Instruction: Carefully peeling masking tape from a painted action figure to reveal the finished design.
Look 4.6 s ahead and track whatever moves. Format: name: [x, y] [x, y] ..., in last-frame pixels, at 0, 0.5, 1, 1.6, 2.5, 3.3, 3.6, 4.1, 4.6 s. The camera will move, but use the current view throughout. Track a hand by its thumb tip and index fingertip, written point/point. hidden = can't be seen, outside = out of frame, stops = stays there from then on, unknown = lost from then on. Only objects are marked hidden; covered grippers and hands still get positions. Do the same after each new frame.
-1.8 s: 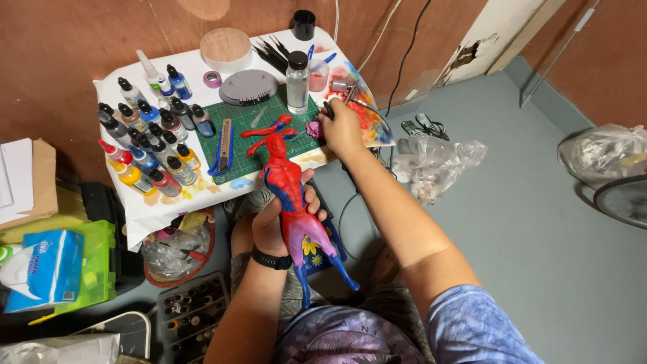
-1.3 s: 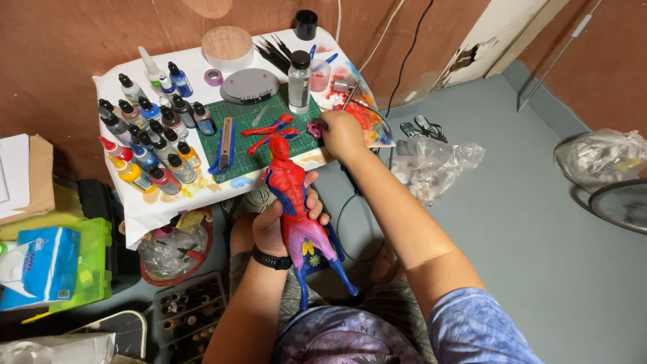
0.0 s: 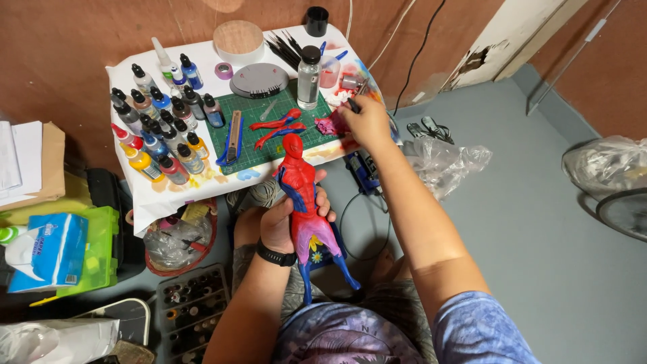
red and blue Spider-Man figure: [304, 205] [325, 197] [338, 197] [336, 193] [308, 185] [317, 172] [332, 149] [345, 132] [344, 133]
black tweezers: [354, 105] [377, 194] [392, 200] [390, 204] [342, 112] [382, 155] [377, 195] [376, 185] [372, 183]
left hand: [290, 203]/[325, 175] [333, 203]/[322, 173] [351, 208]/[330, 174] [348, 204]/[326, 169] [326, 196]/[293, 164] [305, 168]/[319, 153] [320, 144]/[337, 125] [347, 141]/[348, 120] [353, 148]/[347, 113]
right hand: [344, 112]/[346, 108] [349, 188]/[353, 184] [362, 189]/[364, 186] [364, 192]/[367, 197] [337, 120]/[344, 120] [362, 148]/[362, 147] [352, 198]/[356, 179] [350, 182]/[356, 169] [350, 179]/[357, 167]

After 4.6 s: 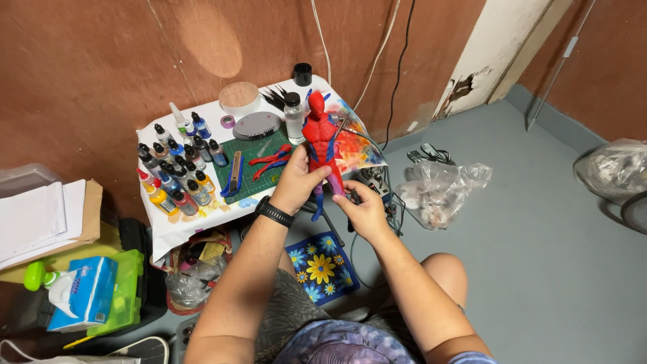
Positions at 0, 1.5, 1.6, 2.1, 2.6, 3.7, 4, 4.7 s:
red and blue Spider-Man figure: [322, 157] [322, 164] [322, 162] [332, 181] [331, 181] [318, 178] [311, 182] [301, 185]
black tweezers: [353, 197] [355, 199] [357, 198] [373, 220] [372, 226] [362, 228] [351, 235] [405, 235]
left hand: [332, 169]/[323, 140] [333, 177]/[325, 146] [334, 179]/[326, 149] [333, 193]/[328, 166] [329, 189]/[326, 163] [323, 184]/[321, 166] [310, 175]/[305, 166] [272, 172]/[312, 169]
right hand: [332, 196]/[338, 185] [335, 199]/[336, 189] [336, 200]/[336, 190] [350, 224]/[347, 214] [347, 232]/[346, 218] [339, 231]/[345, 215] [336, 230]/[342, 213] [444, 210]/[401, 216]

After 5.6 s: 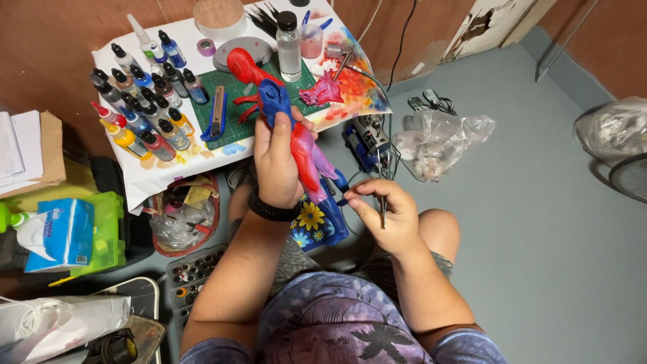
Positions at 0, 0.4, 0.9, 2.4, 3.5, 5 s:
red and blue Spider-Man figure: [293, 133] [289, 133] [302, 140] [307, 145] stops
black tweezers: [382, 205] [366, 187] [395, 191] [393, 204] stops
left hand: [278, 115]/[288, 112] [274, 114]/[268, 107] [307, 150]/[311, 129] [303, 136]/[310, 136] stops
right hand: [347, 201]/[357, 190] [330, 207]/[345, 184] [366, 202]/[374, 176] [383, 204]/[384, 197] [384, 203]/[383, 196] [382, 197]/[385, 191]

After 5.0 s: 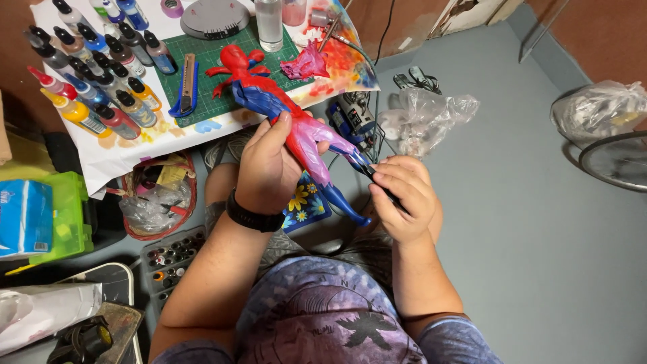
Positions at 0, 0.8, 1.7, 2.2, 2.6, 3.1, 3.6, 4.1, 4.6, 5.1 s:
red and blue Spider-Man figure: [292, 121] [296, 122] [303, 127] [310, 141] [312, 142] [319, 143] [321, 142] [318, 140] [315, 140] [319, 148]
black tweezers: [382, 187] [361, 167] [394, 143] [380, 143] [377, 143] [376, 146] [391, 129] [381, 150] [371, 142] [373, 135]
strip of pink masking tape: [334, 139] [338, 140] [347, 143] [348, 149] [348, 151] [352, 154] [352, 161] [350, 153] stops
left hand: [286, 114]/[294, 112] [289, 113]/[297, 113] [311, 133]/[304, 113] [329, 155]/[313, 128] [337, 157]/[313, 130] [339, 158]/[316, 127] [340, 157]/[321, 131] [341, 153]/[316, 125] [337, 153]/[315, 128] [331, 160]/[320, 136]
right hand: [371, 183]/[374, 176] [360, 185]/[362, 178] [388, 167]/[374, 151] [360, 157]/[363, 151] [361, 158]/[363, 157] [367, 163]/[365, 160] [376, 153]/[376, 152] [361, 161]/[362, 156] [357, 164]/[361, 159] [358, 157]/[364, 151]

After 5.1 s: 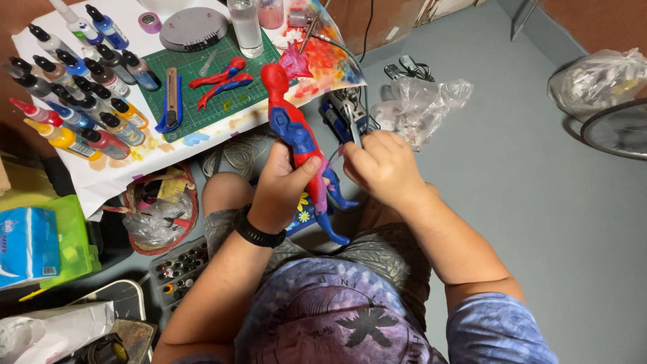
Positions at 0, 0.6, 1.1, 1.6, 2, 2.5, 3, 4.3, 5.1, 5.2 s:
red and blue Spider-Man figure: [304, 150] [296, 149] [256, 136] [263, 145] [279, 151] [278, 144] [266, 141] [237, 124] [177, 148] [171, 150]
black tweezers: [356, 131] [350, 143] [368, 185] [335, 167] [338, 156] [320, 167] [343, 167] [341, 158] [324, 60] [306, 54]
strip of pink masking tape: [335, 155] [328, 161] [312, 140] [323, 143] [329, 143] [314, 148] [317, 146] [326, 158] [304, 81] [293, 65]
left hand: [317, 160]/[304, 138] [303, 156]/[304, 136] [262, 146]/[249, 113] [281, 146]/[261, 116] [299, 154]/[280, 125] [305, 144]/[294, 126] [283, 138]/[265, 113] [242, 131]/[232, 101] [191, 157]/[166, 125] [185, 158]/[169, 126]
right hand: [344, 155]/[348, 149] [338, 167]/[342, 161] [358, 192]/[348, 174] [317, 163]/[315, 152] [309, 154]/[318, 159] [314, 156]/[314, 157] [328, 155]/[333, 143] [344, 169]/[337, 163] [316, 69]/[320, 72] [302, 65]/[306, 65]

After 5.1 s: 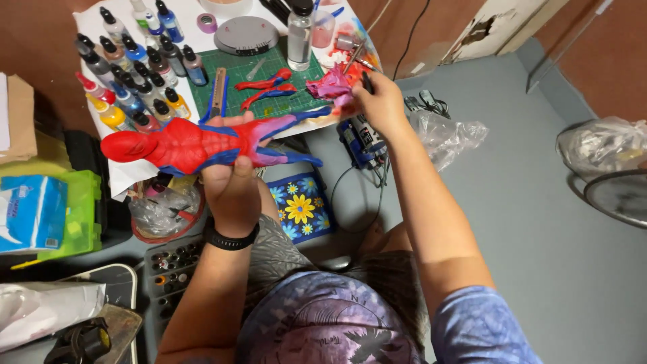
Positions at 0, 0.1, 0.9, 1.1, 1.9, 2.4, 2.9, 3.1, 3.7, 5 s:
red and blue Spider-Man figure: [231, 143] [226, 143] [238, 139] [251, 138] [319, 168] [330, 206] [337, 198] [339, 200] stops
black tweezers: [367, 83] [349, 75] [396, 64] [421, 108] [380, 155] [396, 135] [402, 178] [398, 181] [400, 190] [402, 189]
strip of pink masking tape: [345, 99] [335, 83] hidden hidden hidden hidden hidden hidden hidden hidden
left hand: [244, 153]/[224, 119] [239, 153]/[227, 121] [242, 157]/[240, 118] [256, 155]/[249, 118] [340, 196]/[315, 159] [330, 225]/[339, 180] [342, 226]/[333, 179] [341, 226]/[337, 184] [343, 232]/[341, 187] [346, 227]/[344, 181]
right hand: [358, 90]/[362, 94] [344, 84]/[348, 85] [381, 59]/[381, 57] [400, 96]/[396, 99] [388, 138]/[375, 135] [378, 134]/[368, 133] [381, 170]/[382, 167] [380, 172]/[378, 170] [388, 178]/[386, 180] [388, 171]/[384, 165]

